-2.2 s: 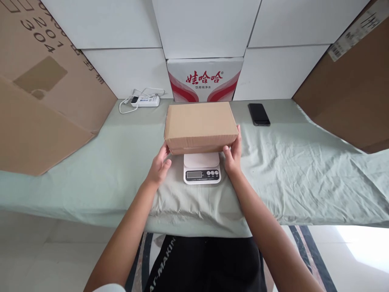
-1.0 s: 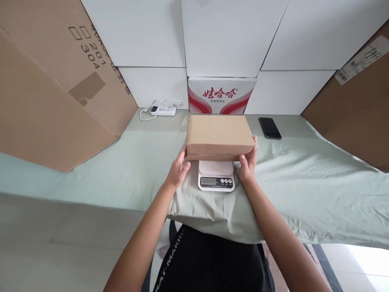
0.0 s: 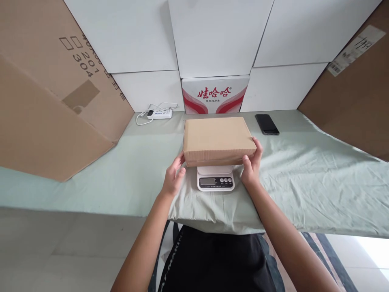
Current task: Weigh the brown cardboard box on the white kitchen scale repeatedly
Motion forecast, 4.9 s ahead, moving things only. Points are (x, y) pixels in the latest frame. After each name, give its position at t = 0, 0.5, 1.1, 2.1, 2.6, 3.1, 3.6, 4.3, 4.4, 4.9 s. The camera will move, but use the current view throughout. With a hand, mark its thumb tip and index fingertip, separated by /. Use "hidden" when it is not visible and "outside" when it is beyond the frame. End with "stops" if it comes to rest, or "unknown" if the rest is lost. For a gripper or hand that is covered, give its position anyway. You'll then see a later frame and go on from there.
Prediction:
small brown cardboard box: (218, 141) (218, 123) (214, 125) (214, 125) (214, 125) (218, 125) (224, 133) (224, 143) stops
left hand: (183, 166)/(185, 150) (175, 136)/(182, 126) (187, 129)/(190, 127) (194, 147)/(196, 151) (183, 134)/(186, 132) (192, 132)/(195, 128) (185, 150)/(192, 136) (185, 162)/(192, 148) (185, 162)/(192, 148) (170, 158)/(176, 145)
right hand: (242, 156)/(251, 138) (247, 139)/(253, 116) (230, 132)/(237, 118) (236, 133)/(241, 118) (234, 133)/(238, 119) (237, 131)/(243, 116) (246, 158)/(262, 131) (247, 163)/(256, 143) (247, 163)/(256, 144) (277, 157)/(289, 139)

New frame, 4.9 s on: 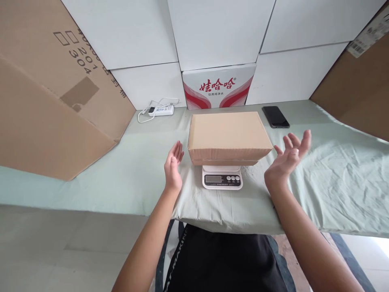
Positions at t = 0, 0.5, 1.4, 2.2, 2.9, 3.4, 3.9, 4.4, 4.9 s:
small brown cardboard box: (228, 138) (228, 138) (228, 104) (221, 121) (222, 121) (222, 121) (224, 112) (230, 138) (229, 140)
left hand: (172, 155)/(178, 141) (177, 156)/(184, 142) (183, 120)/(193, 118) (177, 124)/(184, 122) (190, 128)/(197, 126) (189, 127)/(196, 125) (189, 131)/(196, 121) (189, 169)/(196, 148) (189, 166)/(194, 146)
right hand: (290, 151)/(304, 131) (276, 149)/(272, 132) (253, 127)/(270, 98) (246, 127)/(258, 109) (246, 127)/(248, 113) (242, 129)/(247, 114) (244, 132)/(260, 106) (249, 164)/(269, 137) (250, 162)/(267, 135)

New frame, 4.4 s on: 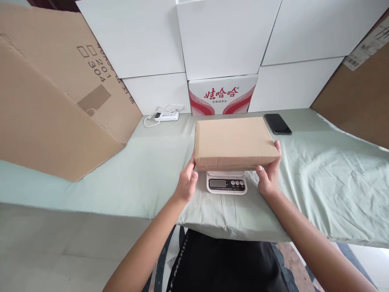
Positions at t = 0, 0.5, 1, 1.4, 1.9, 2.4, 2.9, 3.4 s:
small brown cardboard box: (234, 144) (233, 145) (233, 144) (233, 144) (233, 144) (233, 143) (236, 143) (237, 118)
left hand: (196, 172)/(202, 152) (195, 169)/(199, 150) (182, 163)/(182, 144) (184, 164)/(185, 146) (190, 166)/(194, 148) (194, 167)/(201, 150) (194, 165)/(199, 145) (180, 138)/(195, 125)
right hand: (254, 169)/(273, 143) (254, 167)/(271, 141) (284, 155)/(291, 138) (281, 155)/(280, 138) (275, 159)/(274, 140) (273, 159)/(272, 140) (265, 161)/(269, 135) (262, 151)/(277, 113)

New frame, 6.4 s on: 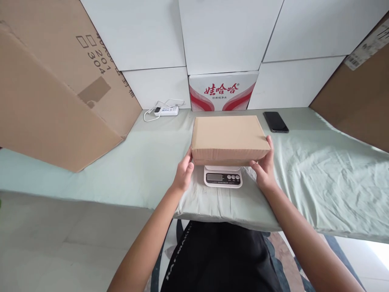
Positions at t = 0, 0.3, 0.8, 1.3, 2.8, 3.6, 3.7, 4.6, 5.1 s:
small brown cardboard box: (229, 140) (228, 141) (228, 140) (228, 140) (232, 127) (226, 124) stops
left hand: (191, 161)/(197, 143) (192, 161)/(198, 144) (160, 154)/(162, 138) (165, 155)/(170, 138) (180, 149)/(194, 134) (199, 129)/(202, 126) (198, 129)/(199, 125) (195, 131)/(198, 127) (195, 127)/(200, 125)
right hand: (247, 163)/(265, 137) (245, 166)/(263, 138) (282, 153)/(300, 132) (275, 153)/(283, 132) (255, 154)/(277, 121) (240, 132)/(254, 115) (246, 131)/(261, 115) (243, 134)/(249, 119) (240, 134)/(246, 116)

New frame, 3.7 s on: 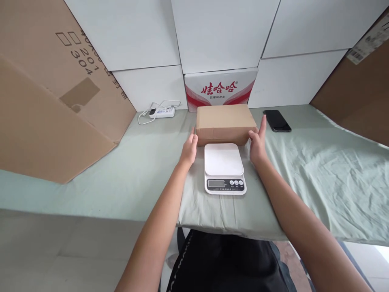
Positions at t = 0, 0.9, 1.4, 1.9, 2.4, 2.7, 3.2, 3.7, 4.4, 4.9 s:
small brown cardboard box: (226, 125) (223, 125) (225, 123) (229, 140) (230, 143) (230, 143) (229, 143) (230, 143) (222, 118) (224, 124)
left hand: (196, 132)/(197, 127) (193, 134)/(196, 129) (193, 130)/(198, 127) (193, 168)/(195, 148) (192, 169)/(195, 149) (192, 171)/(196, 151) (191, 170)/(195, 152) (189, 169)/(193, 151) (187, 128)/(194, 121) (193, 132)/(198, 128)
right hand: (247, 132)/(263, 114) (244, 136)/(250, 119) (242, 135)/(247, 116) (251, 167)/(272, 135) (252, 168)/(267, 140) (253, 167)/(269, 140) (251, 168)/(269, 141) (260, 166)/(273, 139) (242, 133)/(253, 109) (241, 135)/(249, 119)

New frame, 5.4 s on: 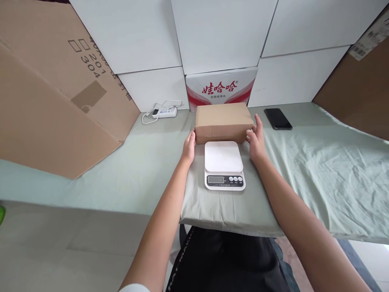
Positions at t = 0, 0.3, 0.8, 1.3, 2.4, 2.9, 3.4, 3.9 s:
small brown cardboard box: (223, 123) (223, 123) (225, 119) (231, 139) (231, 141) (230, 139) (224, 118) (223, 122)
left hand: (193, 129)/(198, 126) (193, 129)/(198, 128) (194, 128)/(199, 123) (188, 164)/(195, 147) (188, 166)/(194, 150) (179, 163)/(194, 148) (185, 123)/(197, 121) (170, 126)/(177, 123)
right hand: (245, 133)/(253, 116) (242, 132)/(250, 115) (244, 130)/(253, 112) (250, 165)/(272, 135) (258, 161)/(273, 136) (257, 160)/(269, 134) (242, 131)/(252, 110) (269, 124)/(280, 113)

